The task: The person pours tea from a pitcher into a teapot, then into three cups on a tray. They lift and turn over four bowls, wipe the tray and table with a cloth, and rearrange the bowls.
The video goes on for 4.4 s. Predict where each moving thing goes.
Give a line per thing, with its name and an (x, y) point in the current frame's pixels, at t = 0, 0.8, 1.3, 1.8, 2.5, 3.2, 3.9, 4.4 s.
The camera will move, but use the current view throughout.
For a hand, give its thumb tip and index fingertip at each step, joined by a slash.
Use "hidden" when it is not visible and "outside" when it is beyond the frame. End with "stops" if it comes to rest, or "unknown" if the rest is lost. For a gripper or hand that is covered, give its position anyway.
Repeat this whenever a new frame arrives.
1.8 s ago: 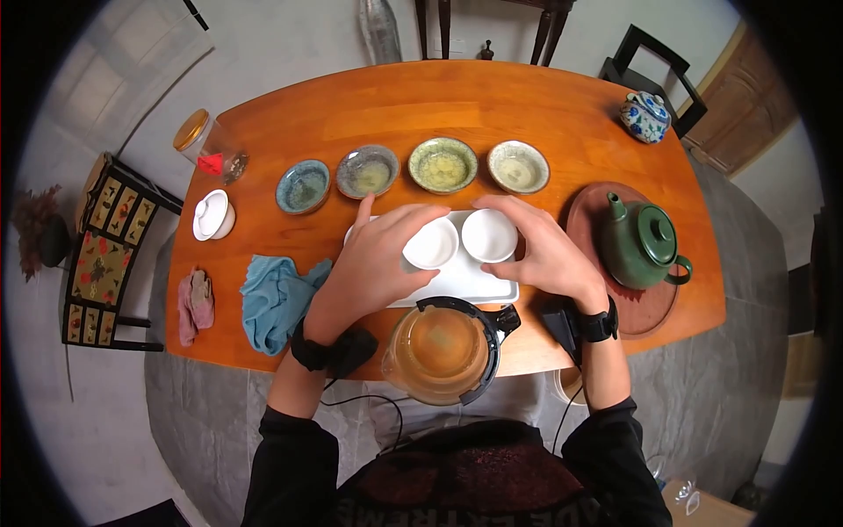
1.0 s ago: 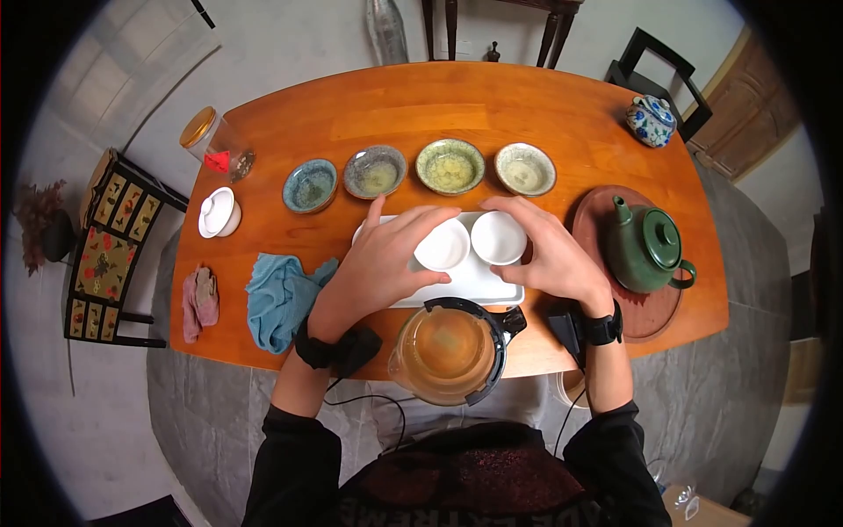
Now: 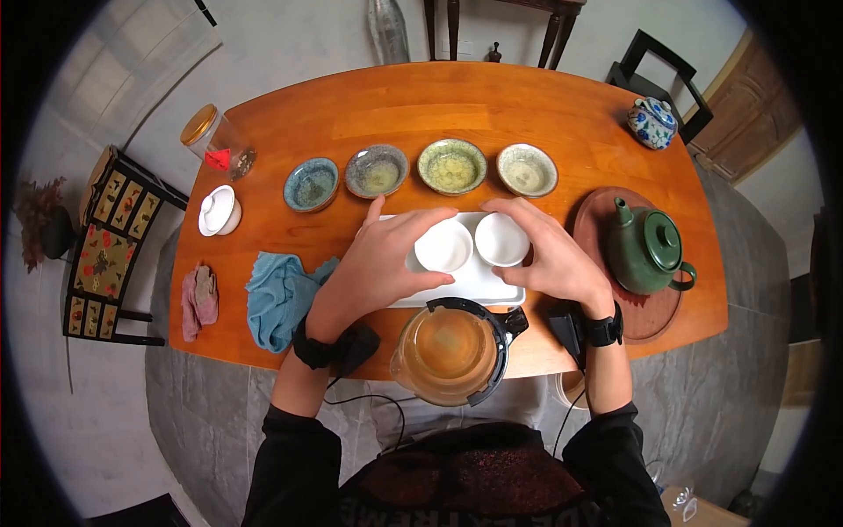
blue crackle-glazed bowl: (312, 184) (312, 184) (314, 181) (314, 181) (301, 164) (351, 191) (400, 246) (406, 259)
left hand: (447, 286)/(449, 215) (329, 168)/(310, 152) (342, 196)/(290, 160) (340, 196)/(293, 165) (335, 173)/(284, 143) (365, 244)/(335, 133) (373, 309)/(412, 173) (372, 336)/(424, 184)

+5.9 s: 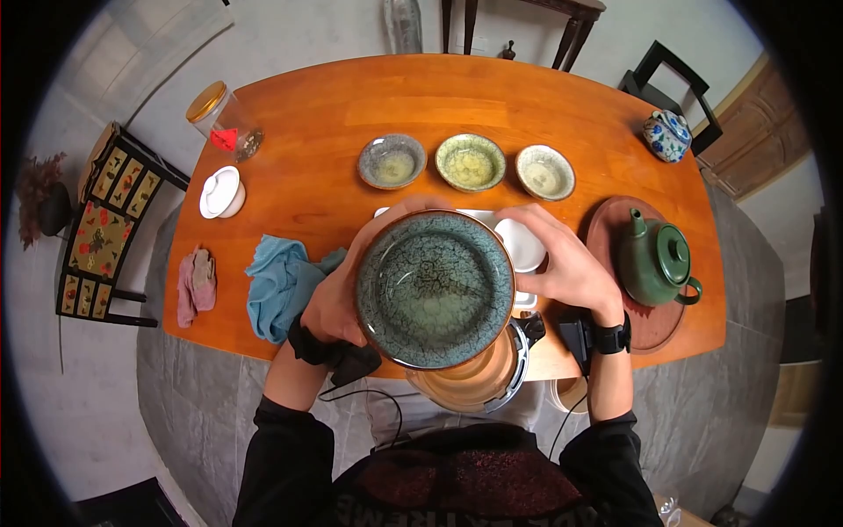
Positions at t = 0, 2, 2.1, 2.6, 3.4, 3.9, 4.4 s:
blue crackle-glazed bowl: (435, 289) (454, 341) (455, 342) (458, 351) (470, 378) (469, 372) (361, 171)
left hand: (352, 332)/(430, 203) (382, 405)/(494, 289) (382, 404)/(496, 292) (394, 407)/(499, 309) (399, 411)/(511, 348) (397, 402)/(507, 351) (299, 261)/(333, 83)

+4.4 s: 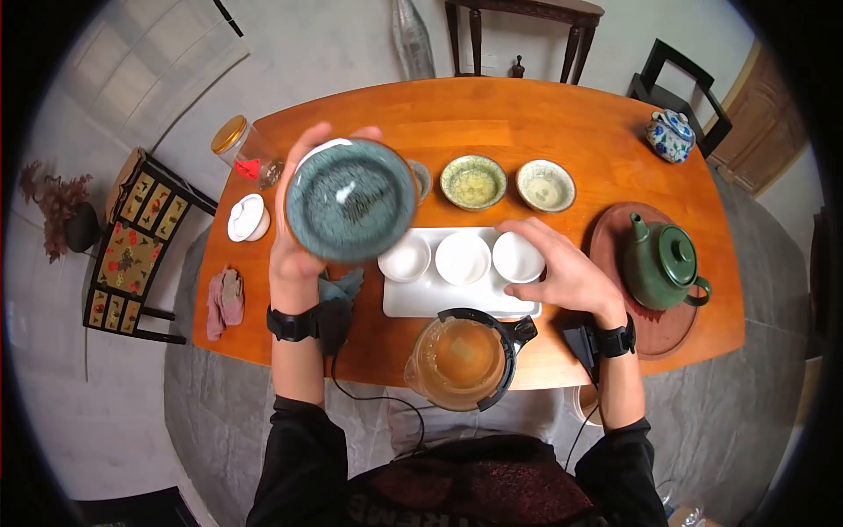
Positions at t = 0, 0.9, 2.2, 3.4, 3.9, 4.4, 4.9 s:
blue crackle-glazed bowl: (350, 200) (324, 169) (323, 178) stops
gray crackle-glazed bowl: (420, 180) (420, 180) (420, 180) (395, 191) (390, 193) (384, 188) (369, 207)
left hand: (307, 273)/(333, 123) (350, 170)/(299, 154) (383, 191)/(362, 147) (409, 218)/(387, 160) (409, 218)/(388, 161) (412, 215)/(378, 143) (400, 252)/(378, 137)

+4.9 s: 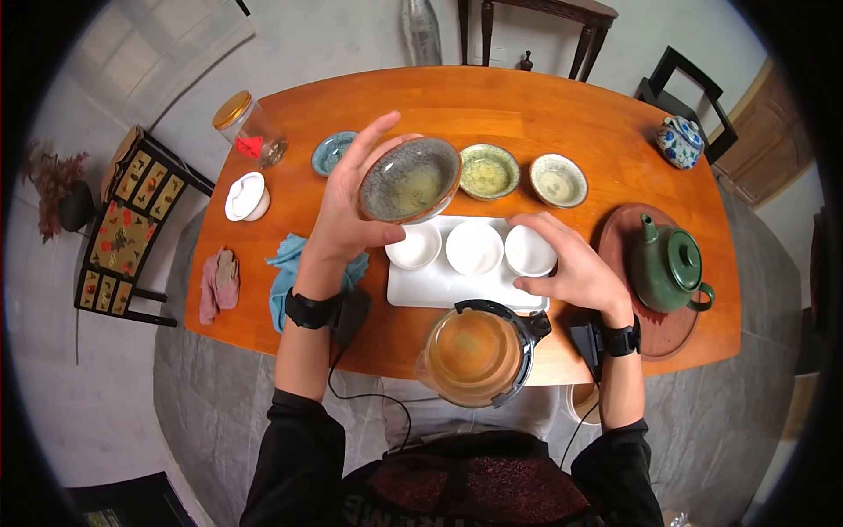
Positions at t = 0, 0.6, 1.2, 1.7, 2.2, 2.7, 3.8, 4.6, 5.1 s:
gray crackle-glazed bowl: (410, 180) (439, 236) (451, 254) (452, 256) (459, 259) (463, 270) (464, 287) stops
left hand: (414, 238)/(395, 117) (406, 308)/(446, 148) (409, 334)/(462, 160) (406, 326)/(469, 171) (409, 338)/(471, 179) (424, 343)/(476, 195) (408, 358)/(491, 216) stops

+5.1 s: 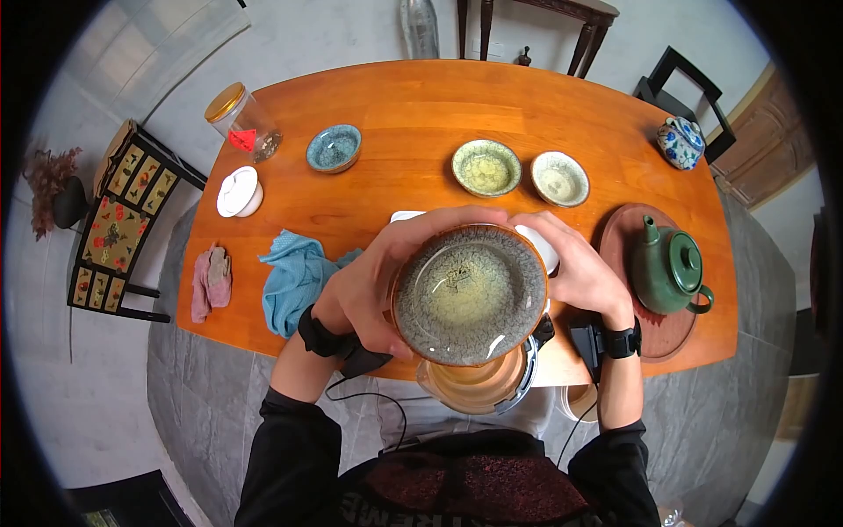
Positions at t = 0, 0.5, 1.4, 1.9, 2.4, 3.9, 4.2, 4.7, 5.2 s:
gray crackle-glazed bowl: (470, 295) (472, 297) (475, 306) (477, 314) (479, 325) (478, 337) (478, 339) (476, 335) (440, 197)
left hand: (408, 368)/(498, 220) (411, 368)/(491, 224) (404, 374)/(501, 243) (399, 380)/(513, 258) (406, 410)/(517, 277) (406, 404)/(521, 316) (406, 400)/(522, 322) (406, 404)/(519, 305) (423, 234)/(420, 144)

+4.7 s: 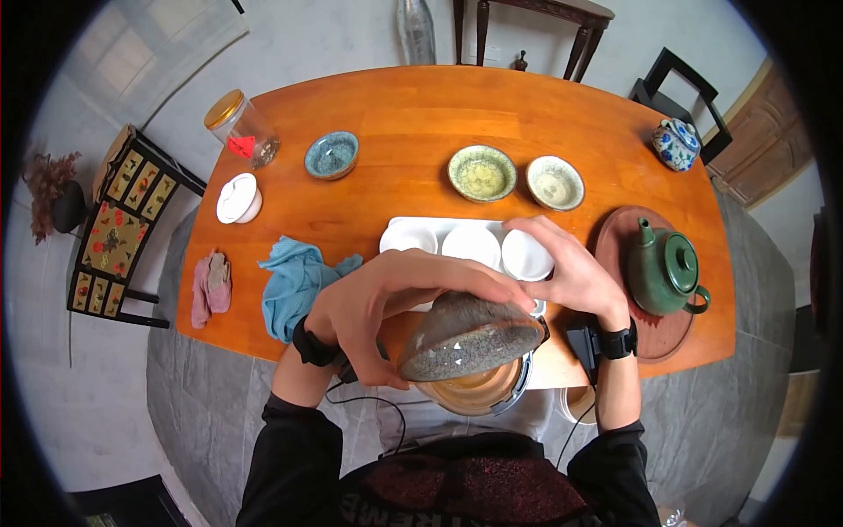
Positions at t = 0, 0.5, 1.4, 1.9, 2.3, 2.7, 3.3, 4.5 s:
gray crackle-glazed bowl: (470, 337) (433, 204) (422, 145) (423, 147) (421, 140) stops
left hand: (404, 406)/(513, 308) (419, 240)/(416, 151) (426, 164)/(400, 123) (433, 168)/(396, 125) (425, 170)/(392, 116) (461, 215)/(458, 152) (438, 226)/(470, 171) (474, 211)/(506, 151)

